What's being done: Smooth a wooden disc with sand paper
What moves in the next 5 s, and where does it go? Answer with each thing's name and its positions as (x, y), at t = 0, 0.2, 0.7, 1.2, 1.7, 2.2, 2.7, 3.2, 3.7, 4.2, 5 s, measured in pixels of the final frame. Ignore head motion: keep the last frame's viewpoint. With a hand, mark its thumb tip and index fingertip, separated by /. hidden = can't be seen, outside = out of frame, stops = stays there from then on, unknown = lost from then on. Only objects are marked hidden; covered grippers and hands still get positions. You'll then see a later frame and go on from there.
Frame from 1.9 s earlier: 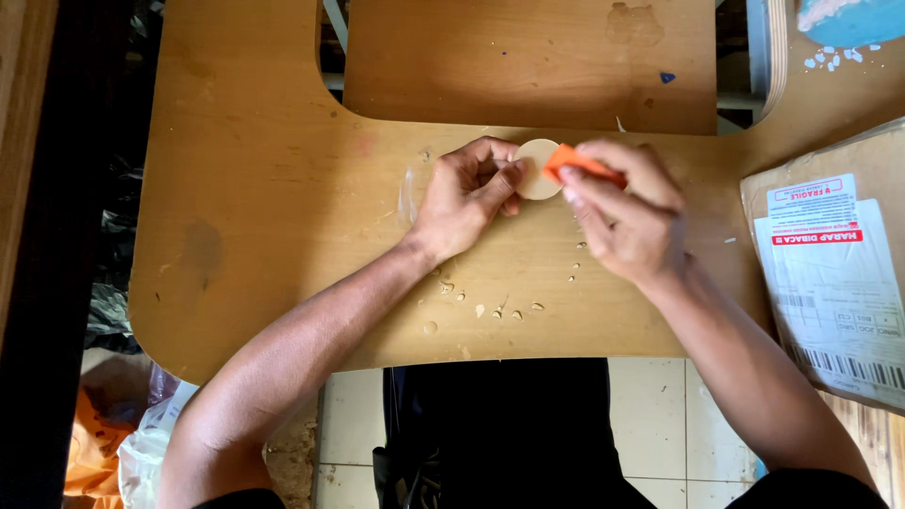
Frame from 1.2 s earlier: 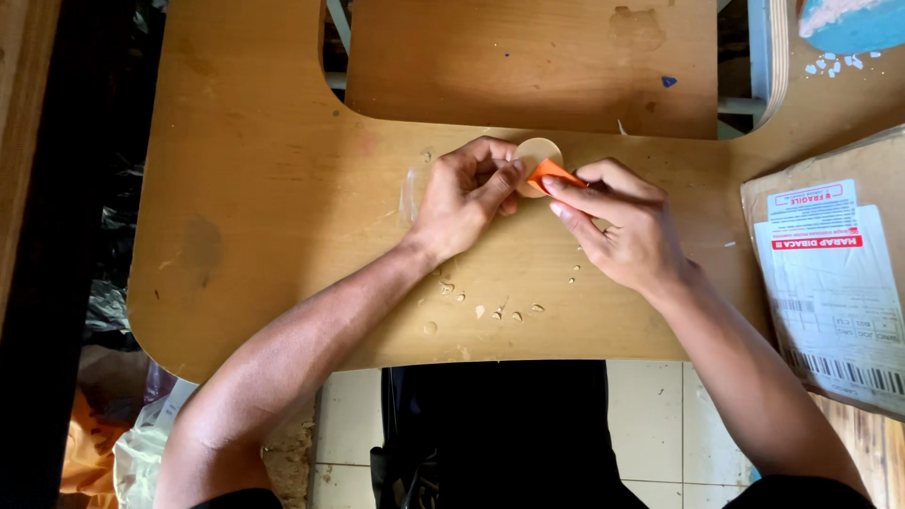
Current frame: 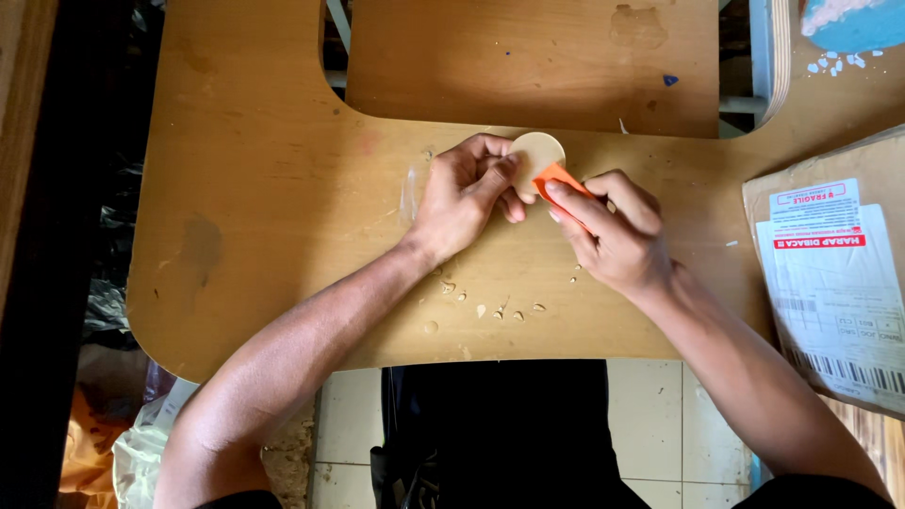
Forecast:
orange sandpaper: (561, 182) (564, 181) (585, 167) (577, 170) (585, 160) (577, 163) (583, 160) (556, 189) (560, 181) (575, 161) (569, 167)
small wooden disc: (534, 163) (534, 159) (535, 160) (537, 165) (541, 165) (540, 167) (542, 171) (544, 172) (543, 172) (544, 180) (544, 194)
left hand: (515, 156)/(525, 157) (516, 155)/(525, 156) (516, 155)/(527, 157) (520, 162)/(530, 162) (518, 164)/(531, 163) (519, 164)/(530, 166) (519, 171)/(529, 172) (522, 170)/(532, 171) (521, 170)/(531, 173) (524, 172)/(539, 176) (526, 174)/(549, 183)
right hand: (561, 201)/(551, 184) (563, 200)/(550, 184) (575, 185)/(561, 166) (568, 191)/(551, 174) (579, 182)/(562, 163) (572, 188)/(555, 174) (576, 186)/(560, 170) (557, 203)/(536, 191) (557, 202)/(539, 186) (574, 183)/(557, 167) (567, 190)/(550, 172)

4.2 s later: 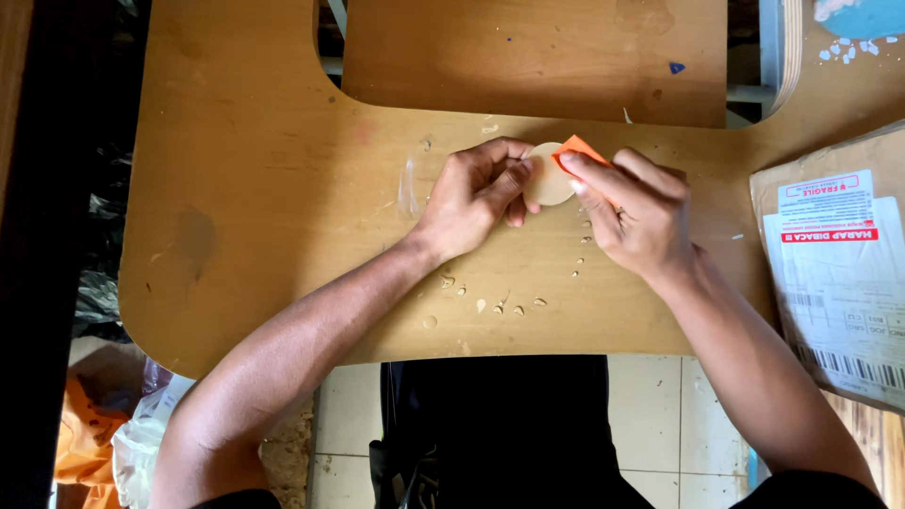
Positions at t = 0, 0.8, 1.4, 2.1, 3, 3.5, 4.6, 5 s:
left hand: (528, 165)/(543, 169) (529, 167)/(553, 176) (525, 163)/(551, 172) (519, 161)/(540, 164) (517, 164)/(528, 157) (519, 162)/(529, 156) (521, 161)/(531, 158) (529, 171)/(542, 166)

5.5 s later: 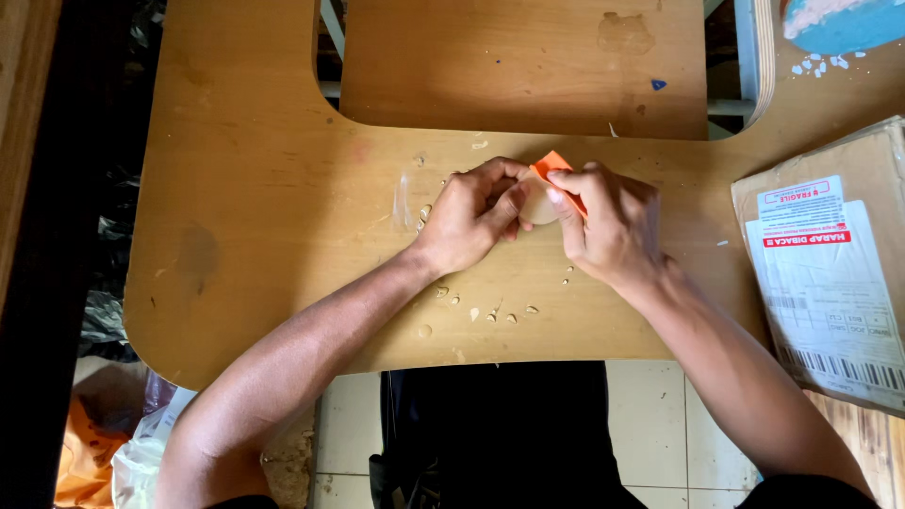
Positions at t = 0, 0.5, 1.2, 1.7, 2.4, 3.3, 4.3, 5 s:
orange sandpaper: (557, 171) (550, 174) (558, 166) (547, 160) (565, 152) (547, 177) (546, 193) (552, 176)
small wooden disc: (537, 197) (536, 197) (539, 190) (537, 191) (538, 190) (534, 178) (534, 192) (534, 196)
right hand: (552, 192)/(551, 182) (543, 197)/(550, 184) (548, 185)/(553, 175) (547, 188)/(535, 163) (560, 177)/(545, 154) (547, 200)/(531, 180) (548, 208)/(526, 199) (552, 198)/(531, 188)

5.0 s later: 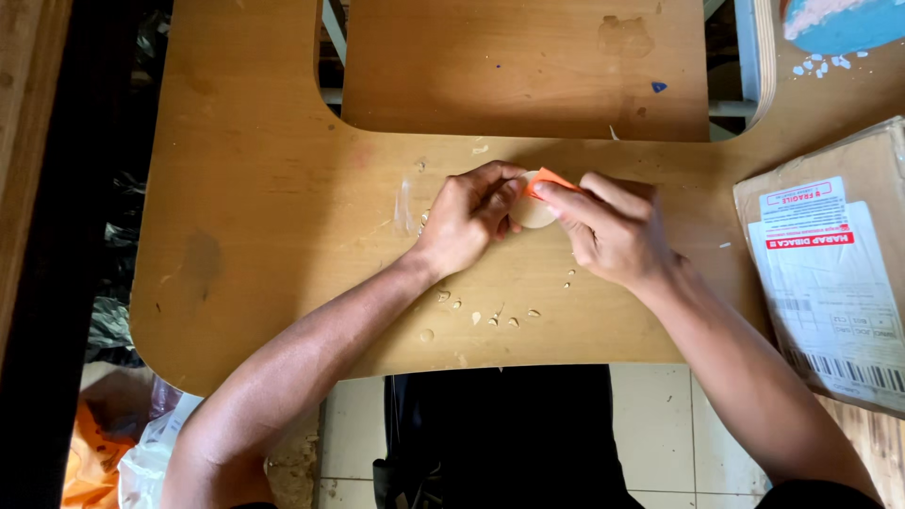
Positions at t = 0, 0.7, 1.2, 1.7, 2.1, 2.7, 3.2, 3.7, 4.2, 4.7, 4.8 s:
orange sandpaper: (552, 181) (559, 171) (557, 169) (557, 169) (556, 174) (553, 173) (534, 204) (563, 167) (597, 151) (586, 158) (584, 158)
small wooden disc: (534, 201) (534, 201) (533, 200) (534, 199) (535, 201) (534, 201) (535, 189) (532, 190) (503, 190) (409, 161) (412, 160)
left hand: (515, 186)/(535, 184) (513, 188)/(532, 184) (511, 189)/(531, 187) (511, 189)/(531, 184) (513, 190)/(532, 185) (511, 190)/(531, 187) (509, 181)/(526, 181) (505, 183)/(522, 181) (481, 171)/(497, 164) (398, 143)/(410, 131) (401, 146)/(410, 133)
right hand: (552, 203)/(531, 193) (559, 195)/(539, 185) (556, 194)/(539, 181) (554, 193)/(540, 180) (554, 196)/(537, 183) (553, 194)/(536, 184) (531, 216)/(515, 210) (559, 193)/(545, 186) (585, 155)/(575, 141) (575, 162)/(565, 154) (575, 162)/(565, 152)

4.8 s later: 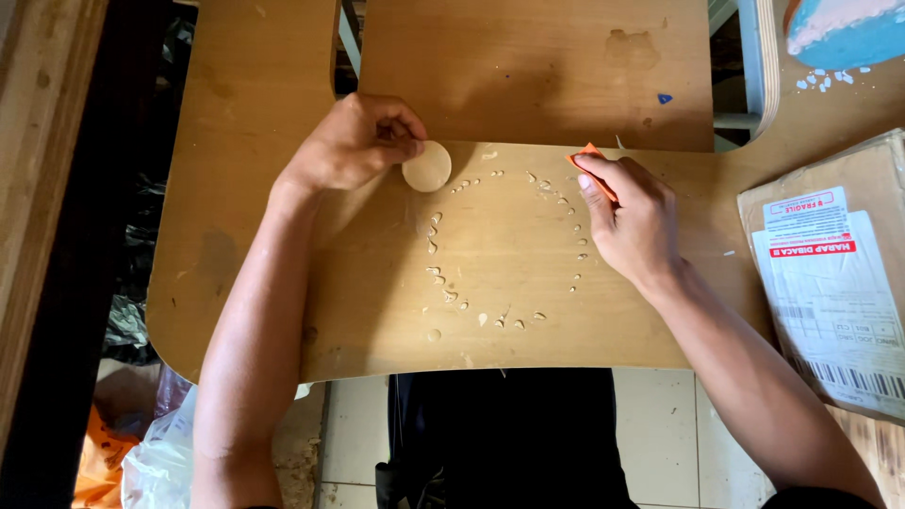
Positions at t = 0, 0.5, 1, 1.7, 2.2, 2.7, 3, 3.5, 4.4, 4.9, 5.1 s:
orange sandpaper: (593, 167) (591, 169) (590, 170) (590, 167) (532, 137) (443, 161) (431, 167) (430, 168) (614, 135) (639, 142) (663, 134)
small wooden disc: (426, 165) (431, 172) (433, 173) (438, 171) (465, 154) stops
small wooden disc: hidden hidden hidden hidden hidden hidden hidden (791, 166) (585, 187) (590, 175) (605, 155)
left hand: (414, 153)/(423, 140) (420, 157)/(428, 145) (424, 173)/(427, 143) (439, 194)/(435, 142) (559, 209)/(548, 194) (750, 163)/(746, 153) (764, 180)/(771, 155) (803, 144)/(811, 144) (578, 172)/(590, 155) (577, 170)/(572, 148) (580, 186)/(580, 184)
right hand: (583, 171)/(574, 161) (581, 174)/(572, 164) (582, 175)/(572, 165) (581, 174)/(572, 162) (519, 168)/(525, 153) (447, 183)/(440, 172) (432, 181)/(419, 174) (432, 180)/(422, 176) (592, 148)/(595, 123) (598, 151)/(615, 124) (627, 136)/(648, 112)

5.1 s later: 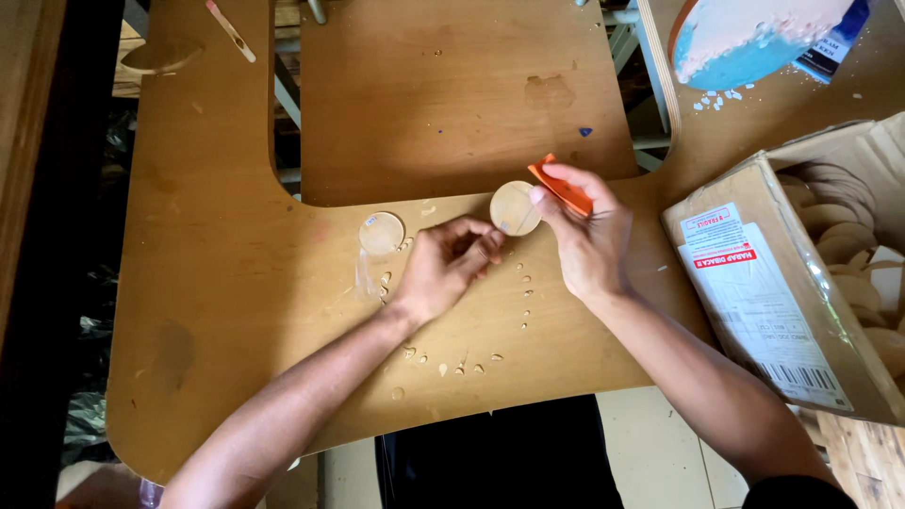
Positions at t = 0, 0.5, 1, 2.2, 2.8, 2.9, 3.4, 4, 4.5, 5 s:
orange sandpaper: (560, 185) (555, 200) (529, 208) (516, 210) (499, 217) (503, 215) (505, 205) (501, 204) (492, 212) (497, 207)
small wooden disc: (516, 208) (509, 213) (495, 214) (496, 221) stops
left hand: (498, 239)/(500, 235) (483, 225)/(493, 231) (478, 222)/(486, 227) (480, 229)/(488, 218) stops
right hand: (530, 191)/(545, 168) (524, 208)/(541, 185) (512, 222)/(510, 204) (511, 228)/(495, 213) stops

